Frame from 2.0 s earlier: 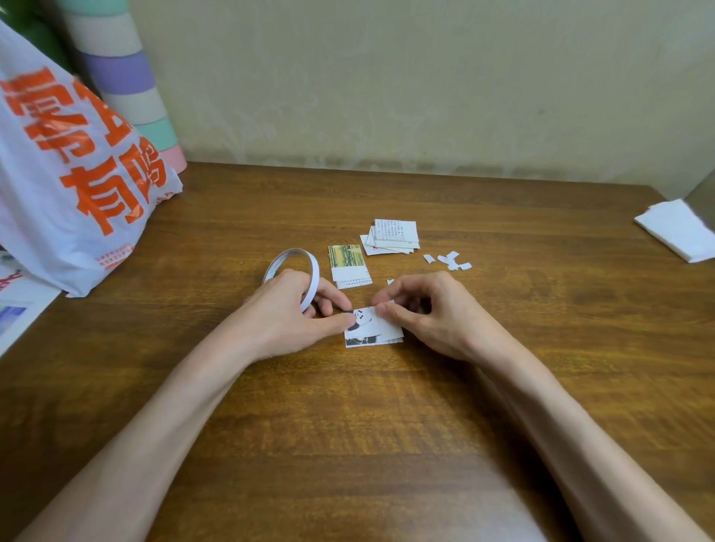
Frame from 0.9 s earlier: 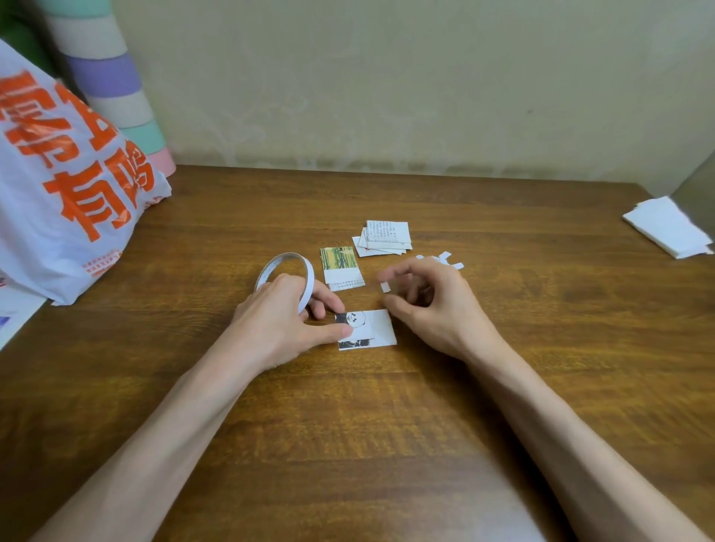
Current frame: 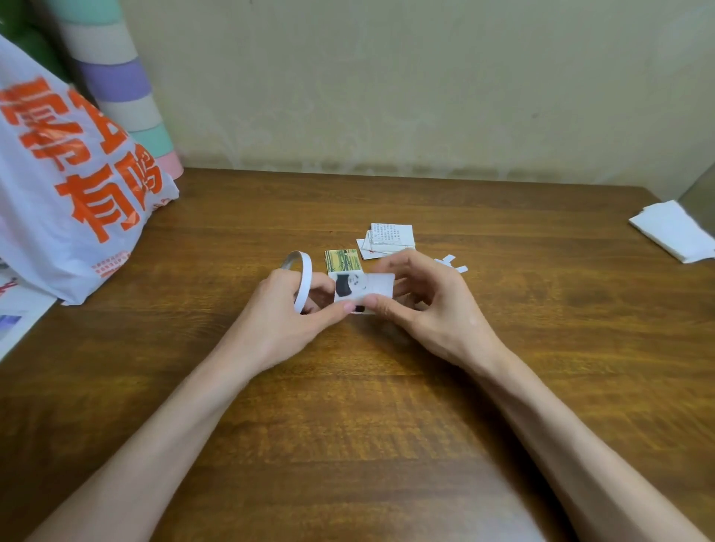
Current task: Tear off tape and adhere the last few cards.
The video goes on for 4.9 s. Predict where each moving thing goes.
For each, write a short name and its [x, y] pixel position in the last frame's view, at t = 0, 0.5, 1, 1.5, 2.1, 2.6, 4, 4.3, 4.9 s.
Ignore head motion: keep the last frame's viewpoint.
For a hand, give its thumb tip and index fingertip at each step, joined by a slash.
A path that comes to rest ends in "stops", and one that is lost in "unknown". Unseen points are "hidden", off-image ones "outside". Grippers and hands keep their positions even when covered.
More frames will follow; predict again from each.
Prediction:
white tape roll: [296, 280] [300, 273] [303, 275] [299, 271] [304, 274] [303, 273] [313, 280] [310, 276] [306, 274]
left hand: [352, 301]/[341, 307] [350, 280]/[352, 285] [351, 275]/[350, 275] [350, 273]/[349, 270] [350, 273]/[355, 277] [347, 273]/[348, 278] [350, 282]/[356, 301] [346, 278]/[342, 306] [352, 278]/[353, 276]
right hand: [363, 302]/[373, 282] [359, 290]/[357, 288] [363, 283]/[359, 281] [366, 277]/[364, 284] [369, 276]/[362, 275] [362, 278]/[360, 286] [365, 280]/[360, 280] [374, 274]/[366, 279] [369, 277]/[366, 281]

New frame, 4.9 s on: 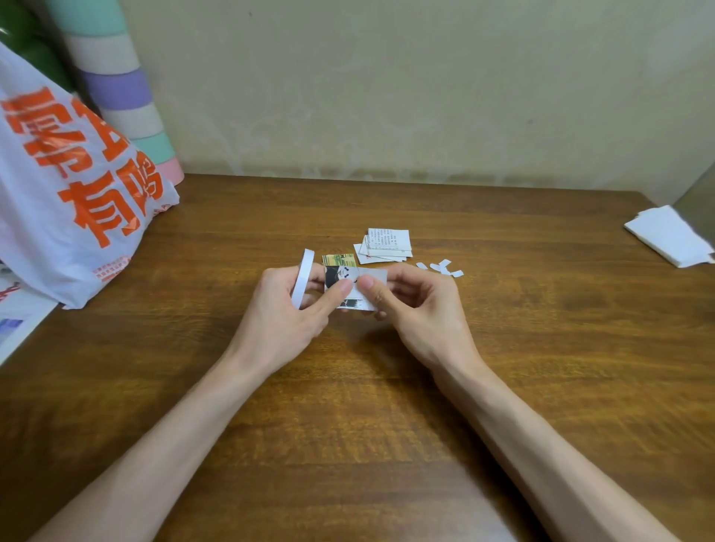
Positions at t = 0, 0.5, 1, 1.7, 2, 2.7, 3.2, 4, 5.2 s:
white tape roll: [302, 278] [295, 273] [306, 247] [333, 251] [326, 250] [334, 255] [328, 260] [325, 265] [325, 265]
panda picture card: [355, 288] [352, 270] [388, 230] [384, 236] stops
left hand: [348, 282]/[349, 280] [327, 253]/[334, 280] [328, 257]/[348, 265] [334, 265]/[355, 262] [337, 268]/[349, 280] [333, 265]/[354, 260] [336, 271]/[351, 272] [336, 270]/[349, 269] [333, 270]/[342, 275]
right hand: [364, 281]/[361, 286] [372, 278]/[376, 283] [404, 222]/[410, 223] [351, 256]/[353, 235] [355, 263]/[355, 244] [365, 272]/[355, 250] [362, 275]/[347, 260] [363, 278]/[351, 248] [360, 278]/[364, 240]

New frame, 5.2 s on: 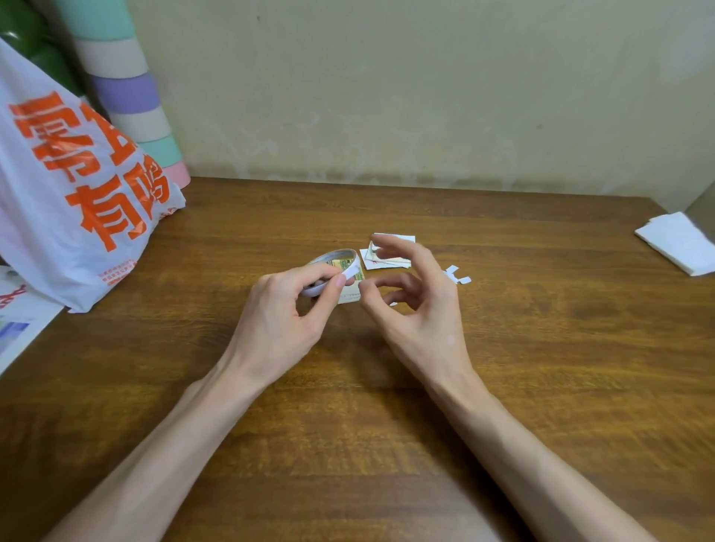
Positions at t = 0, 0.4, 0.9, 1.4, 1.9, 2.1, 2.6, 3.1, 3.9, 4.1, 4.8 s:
white tape roll: [332, 272] [330, 277] [324, 271] [346, 335] [277, 270] [277, 271] [273, 273] [276, 272] [267, 272] stops
small piece of tape: hidden hidden [372, 265] [345, 273] [352, 267] [347, 265] [340, 264] [353, 269] [342, 265] stops
left hand: [340, 277]/[349, 282] [343, 281]/[352, 289] [332, 266]/[349, 285] [388, 319]/[391, 370] [351, 267]/[350, 263] [347, 263]/[349, 265] [337, 267]/[337, 270] [351, 271]/[348, 270] [340, 266]/[338, 267] stops
right hand: [367, 285]/[371, 246] [354, 285]/[353, 280] [377, 265]/[373, 268] [350, 290]/[348, 273] [371, 298]/[348, 265] [371, 297]/[346, 265] [366, 299]/[340, 262] [364, 280]/[354, 270] [369, 307]/[344, 264] stops

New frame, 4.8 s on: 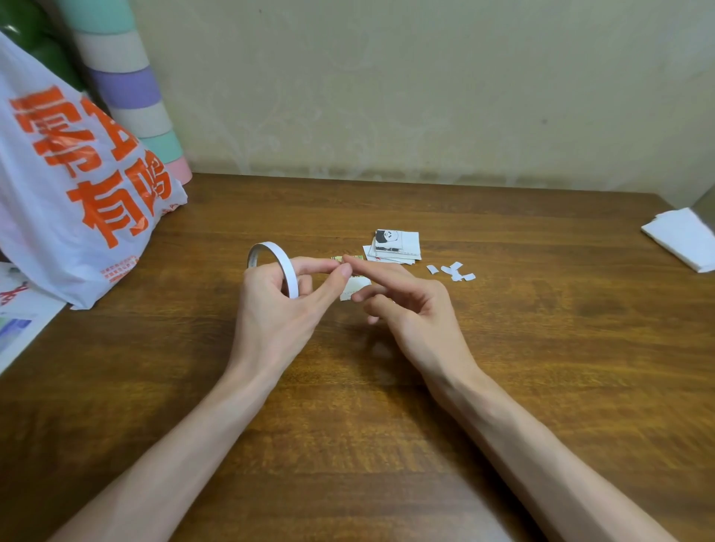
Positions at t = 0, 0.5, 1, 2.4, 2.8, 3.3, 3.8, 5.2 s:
small piece of tape: [346, 263] [346, 264] [342, 263] [345, 274] [359, 271] [365, 272] [362, 264] [347, 259]
left hand: [344, 262]/[344, 263] [344, 265]/[340, 272] [342, 264]/[344, 263] [344, 276]/[343, 286] [339, 263]/[351, 272] [344, 269]/[348, 276] [354, 271]/[352, 279] [343, 260]/[345, 260]
right hand: [371, 302]/[347, 263] [372, 302]/[348, 263] [364, 303]/[344, 259] [367, 299]/[346, 275] [365, 283]/[362, 271] [373, 280]/[365, 274] [378, 293]/[361, 266] [374, 297]/[348, 259]

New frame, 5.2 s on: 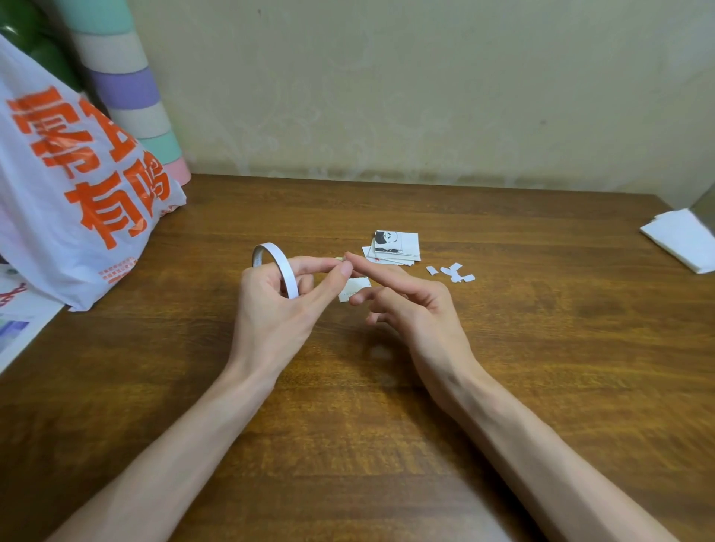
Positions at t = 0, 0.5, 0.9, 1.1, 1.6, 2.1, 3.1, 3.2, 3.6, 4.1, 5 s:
white tape roll: [275, 270] [274, 270] [276, 271] [275, 271] [275, 270] [273, 270] [275, 271] [275, 270] [272, 271] [275, 270] [292, 280]
small piece of tape: [346, 260] [346, 262] [344, 263] [346, 266] [344, 263] [346, 264] [345, 264] [346, 263] [346, 263] [341, 266] [382, 239]
left hand: [343, 261]/[344, 261] [345, 263]/[344, 263] [345, 264]/[346, 264] [341, 264]/[345, 266] [343, 263]/[346, 266] [344, 264]/[343, 264] [341, 263]/[345, 263] [345, 263]/[347, 263] [344, 264]/[346, 267] [343, 273]/[341, 278] [357, 281]/[355, 291]
right hand: [373, 298]/[348, 260] [374, 299]/[348, 261] [373, 302]/[348, 262] [373, 300]/[348, 261] [373, 301]/[348, 261] [372, 303]/[347, 262] [371, 302]/[348, 260] [371, 302]/[348, 259] [373, 303]/[348, 261] [370, 303]/[343, 264] [385, 276]/[386, 244]

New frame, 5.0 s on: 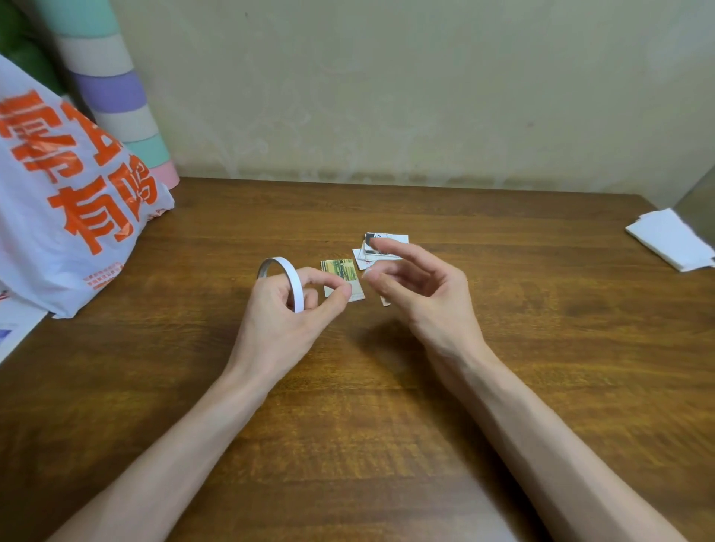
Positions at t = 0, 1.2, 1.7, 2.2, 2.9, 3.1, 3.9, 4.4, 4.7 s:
white tape roll: [280, 284] [250, 276] [259, 278] [271, 291] [270, 275] [261, 273] [268, 274] [270, 273] [274, 275]
green and yellow picture card: [342, 276] [337, 278] [343, 293] [359, 334] [358, 339] stops
small piece of tape: [371, 241] hidden hidden hidden [353, 275] [342, 275] stops
left hand: [346, 284]/[344, 294] [310, 269]/[312, 277] [323, 267]/[314, 253] [349, 309]/[337, 308] [354, 296]/[344, 276] [356, 287]/[328, 280] [340, 285]/[335, 283] [337, 282]/[333, 287] [340, 277]/[336, 283]
right hand: [374, 278]/[374, 246] [336, 284]/[333, 230] [344, 302]/[340, 238] [378, 315]/[364, 286] [376, 309]/[352, 283] [378, 323]/[345, 282] [373, 320]/[335, 279] [372, 303]/[347, 277] [373, 297]/[350, 276]

